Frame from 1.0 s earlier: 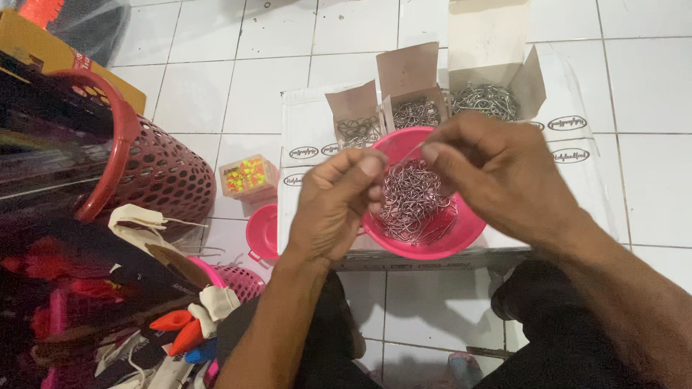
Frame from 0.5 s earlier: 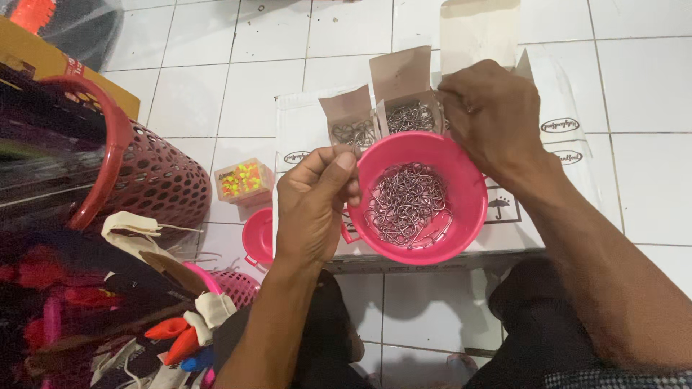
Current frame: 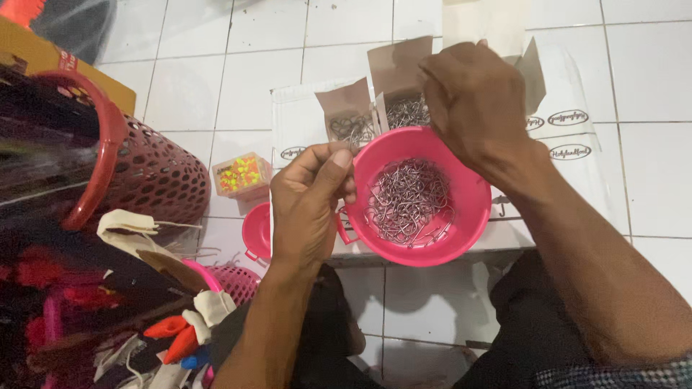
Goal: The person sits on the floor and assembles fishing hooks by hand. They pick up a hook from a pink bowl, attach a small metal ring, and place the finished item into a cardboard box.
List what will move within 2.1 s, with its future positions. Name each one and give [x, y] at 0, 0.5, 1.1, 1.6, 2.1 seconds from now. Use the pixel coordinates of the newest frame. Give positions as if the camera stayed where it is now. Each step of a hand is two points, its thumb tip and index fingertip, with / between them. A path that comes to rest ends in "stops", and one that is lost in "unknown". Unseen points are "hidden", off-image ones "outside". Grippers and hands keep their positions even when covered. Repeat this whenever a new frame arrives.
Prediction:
silver fishing hook: hidden hidden hidden [417, 177] [424, 164]
left hand: [345, 156]/[350, 154] [351, 160]/[358, 158] [355, 161]/[363, 157] [362, 163]/[368, 166] [376, 176]/[386, 174]
right hand: [426, 71]/[439, 91] [406, 196]/[394, 188] [421, 187]/[404, 190] [419, 173]/[418, 189] [436, 151]/[432, 159]

